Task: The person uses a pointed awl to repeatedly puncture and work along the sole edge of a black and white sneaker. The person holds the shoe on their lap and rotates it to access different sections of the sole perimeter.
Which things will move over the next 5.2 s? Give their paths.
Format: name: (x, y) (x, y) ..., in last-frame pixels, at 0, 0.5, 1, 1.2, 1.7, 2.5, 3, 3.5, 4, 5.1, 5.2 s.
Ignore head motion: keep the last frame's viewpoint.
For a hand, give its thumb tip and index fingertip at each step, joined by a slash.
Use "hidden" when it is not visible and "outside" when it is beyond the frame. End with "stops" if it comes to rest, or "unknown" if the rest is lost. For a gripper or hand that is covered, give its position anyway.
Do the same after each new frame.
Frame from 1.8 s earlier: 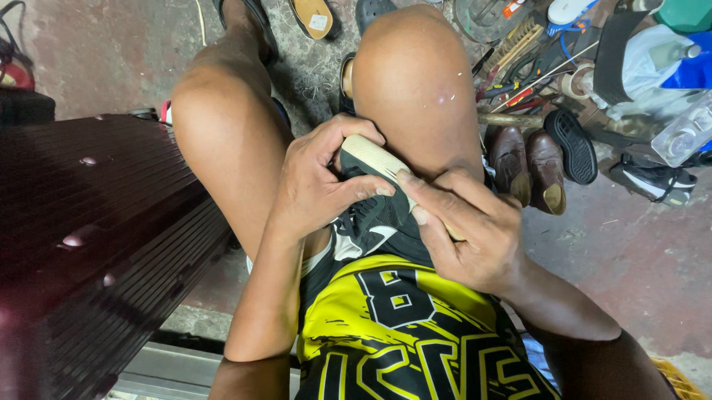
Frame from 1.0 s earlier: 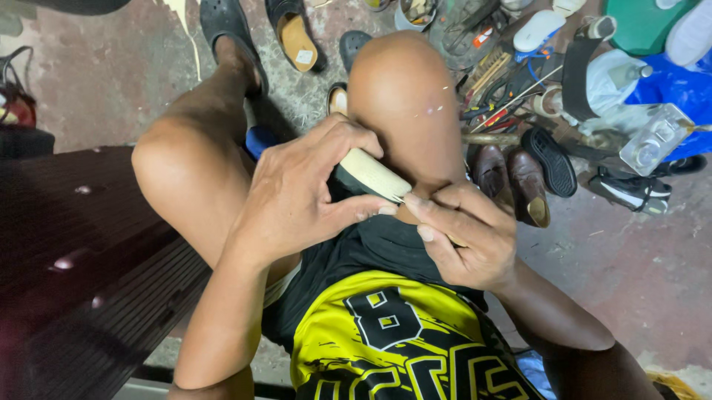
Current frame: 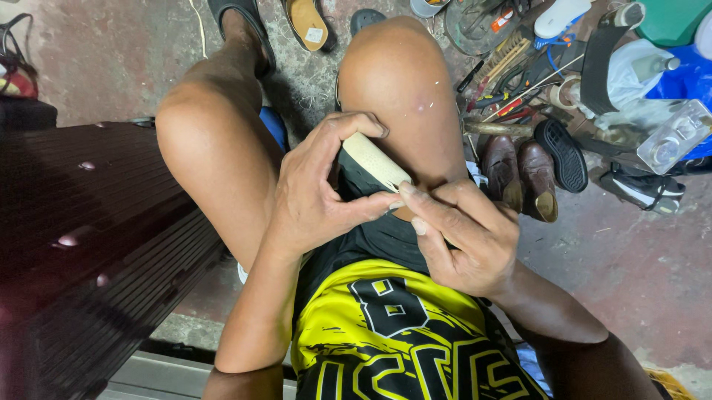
black and white sneaker with cream sole: (369, 174) (369, 173) (399, 177) (402, 174) (387, 176) (393, 185) (371, 161) (377, 149) (375, 150) (370, 155) (370, 156)
wooden-handled awl: (434, 220) (430, 217) (461, 227) (463, 226) (466, 232) (501, 193) (471, 185) (458, 210) (451, 215) (443, 217) (443, 218)
left hand: (400, 196)/(374, 128) (402, 195)/(371, 129) (422, 205)/(398, 129) (436, 206)/(411, 124) (426, 195)/(387, 126) (436, 211)/(392, 118) (400, 183)/(374, 90) (407, 184)/(395, 85) (408, 181)/(390, 92) (412, 181)/(384, 102) (412, 181)/(384, 102)
right hand: (422, 213)/(410, 186) (419, 211)/(406, 184) (452, 221)/(445, 195) (454, 217)/(450, 192) (444, 215)/(439, 188) (490, 193)/(493, 156) (460, 188)/(466, 143) (446, 204)/(448, 174) (440, 205)/(438, 177) (434, 203)/(429, 174) (435, 204)/(430, 176)

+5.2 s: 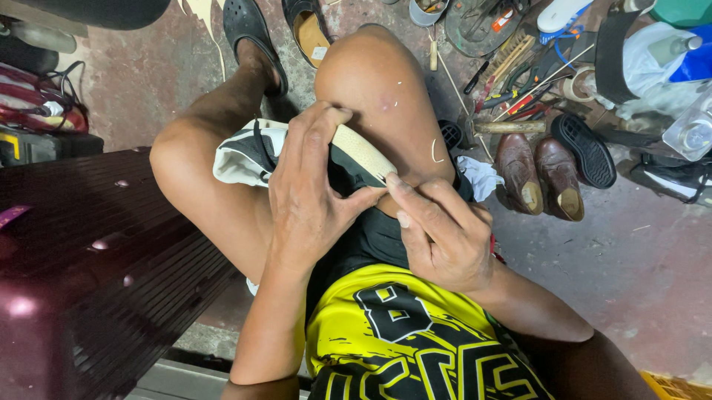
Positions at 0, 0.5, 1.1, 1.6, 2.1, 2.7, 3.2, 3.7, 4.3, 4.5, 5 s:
black and white sneaker with cream sole: (339, 161) (339, 161) (337, 152) (273, 145) (277, 149) (273, 149) (273, 150) (271, 150) (267, 153) (266, 153) (273, 163)
wooden-handled awl: (414, 218) (410, 215) (420, 214) (442, 222) (440, 223) (433, 223) (429, 222) (433, 218) (433, 232) (431, 230) (468, 202)
left hand: (387, 184)/(344, 110) (386, 185)/(341, 113) (381, 184)/(332, 91) (384, 188)/(338, 101) (386, 186)/(340, 108) (387, 182)/(331, 112) (384, 183)/(328, 114) (387, 194)/(330, 110) (395, 197)/(324, 117) (393, 196)/(322, 121) (383, 209)/(325, 141)
right hand: (408, 205)/(395, 177) (408, 207)/(394, 177) (411, 199)/(395, 167) (426, 206)/(420, 180) (423, 206)/(417, 182) (422, 208)/(410, 181) (420, 210)/(407, 178) (424, 212)/(407, 179) (430, 219)/(413, 190) (427, 217)/(411, 188) (456, 195)/(446, 155)

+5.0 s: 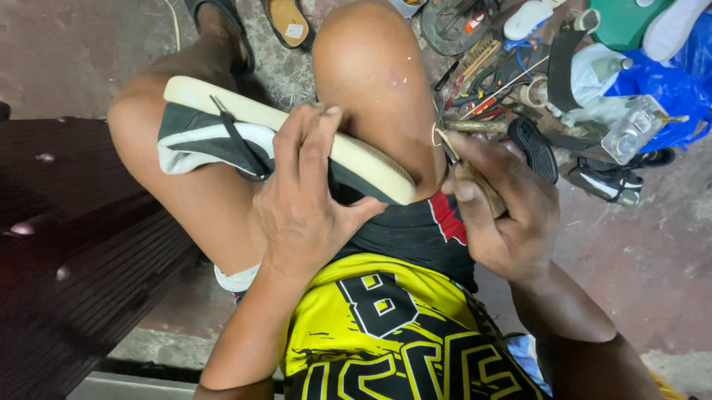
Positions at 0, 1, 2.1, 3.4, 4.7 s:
black and white sneaker with cream sole: (267, 138) (265, 134) (266, 138) (263, 140) (249, 142)
wooden-handled awl: (473, 183) (434, 222) (424, 216) (414, 212) (410, 210)
left hand: (379, 193)/(330, 114) (388, 190)/(326, 102) (384, 187)/(325, 109) (389, 193)/(324, 108) (392, 197)/(311, 118)
right hand: (459, 177)/(453, 136) (427, 222)/(422, 189) (422, 215)/(410, 187) (410, 215)/(396, 185) (400, 215)/(385, 189)

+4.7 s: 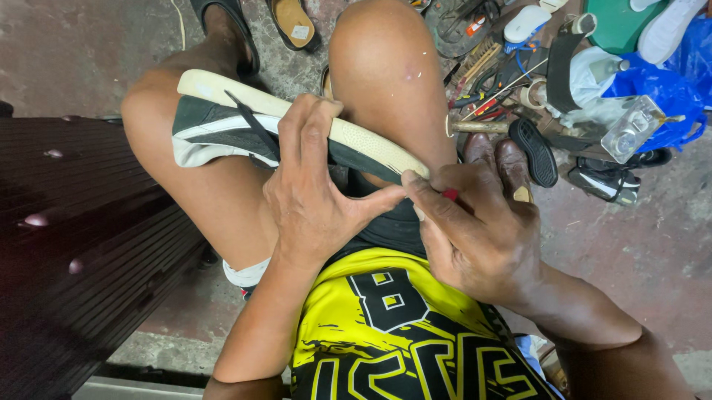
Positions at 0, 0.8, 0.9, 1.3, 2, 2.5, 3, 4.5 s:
black and white sneaker with cream sole: (273, 129) (265, 129) (258, 129) (311, 138) (308, 141) (307, 143) (307, 145) (264, 146)
wooden-handled awl: (434, 198) (422, 199) (427, 203) (407, 190) (397, 189) (391, 187) (386, 186) (374, 189)
left hand: (412, 187)/(335, 105) (406, 194)/(334, 102) (387, 206)/(323, 105) (350, 179)/(311, 100) (354, 170)/(305, 105) (355, 170)/(304, 104) (356, 170)/(303, 105) (287, 172)/(203, 92)
right hand: (422, 204)/(411, 176) (422, 211)/(401, 180) (422, 212)/(404, 185) (418, 208)/(398, 180) (411, 205)/(390, 177) (404, 207)/(383, 177) (402, 205)/(377, 174) (390, 208)/(361, 179)

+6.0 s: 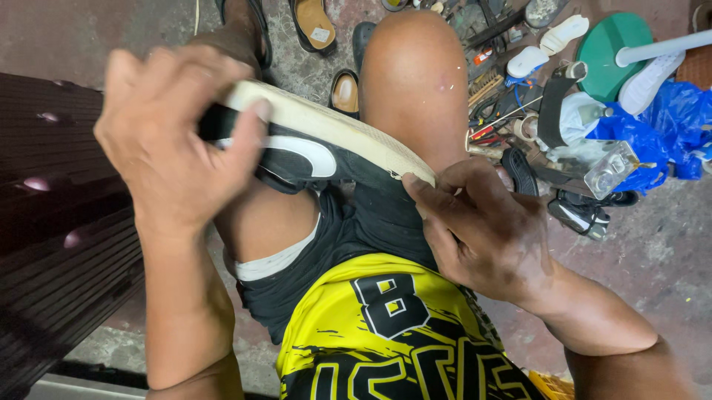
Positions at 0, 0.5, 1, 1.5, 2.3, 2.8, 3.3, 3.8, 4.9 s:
black and white sneaker with cream sole: (317, 144) (330, 155) (324, 143) (334, 149) (358, 158) (286, 111) (290, 108) (341, 144) (327, 137)
wooden-handled awl: (417, 189) (414, 191) (408, 185) (438, 183) (450, 187) (459, 163) (459, 162) (459, 172) (433, 191)
left hand: (265, 108)/(240, 82) (380, 187)/(355, 117) (387, 181)/(334, 88) (385, 188)/(351, 99) (353, 128)/(345, 121) (384, 164)/(382, 147) (381, 150)/(366, 128) (337, 164)/(300, 71) (343, 156)/(292, 101)
right hand: (427, 206)/(411, 183) (424, 205)/(407, 181) (415, 202)/(398, 178) (435, 187)/(421, 161) (401, 194)/(434, 150) (407, 179)/(438, 127) (408, 180)/(441, 129) (408, 192)/(442, 137) (432, 206)/(419, 181)

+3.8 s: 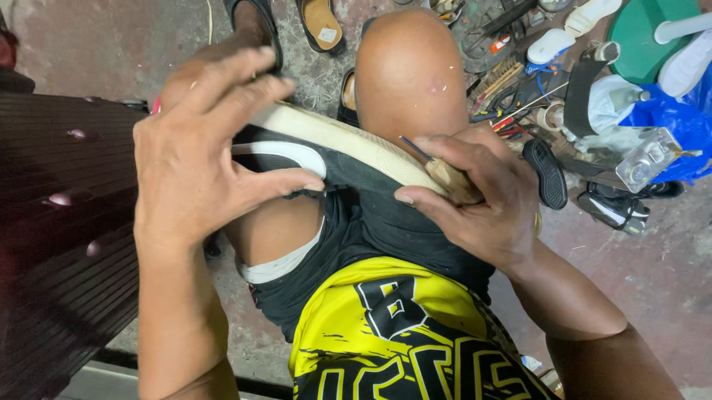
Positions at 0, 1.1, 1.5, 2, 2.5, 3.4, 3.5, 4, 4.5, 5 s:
black and white sneaker with cream sole: (328, 150) (314, 143) (310, 142) (311, 142) (311, 142) (306, 141) (306, 142) (302, 141) (299, 142) (291, 147)
wooden-handled awl: (447, 176) (421, 195) (416, 191) (408, 184) (407, 182) (400, 180) (399, 181) (395, 181) (390, 178) (389, 182)
left hand: (322, 171)/(279, 82) (331, 162)/(279, 109) (327, 159)/(278, 107) (330, 160)/(278, 108) (328, 161)/(278, 110) (329, 162)/(278, 113) (328, 161)/(277, 113) (329, 160)/(276, 112) (325, 159)/(274, 113) (320, 172)/(262, 107)
right hand: (397, 196)/(427, 140) (422, 210)/(405, 186) (420, 207)/(398, 182) (420, 205)/(397, 174) (415, 204)/(397, 171) (405, 205)/(388, 171) (405, 206)/(388, 172) (406, 205)/(385, 174) (402, 202)/(377, 171) (402, 204)/(378, 179)

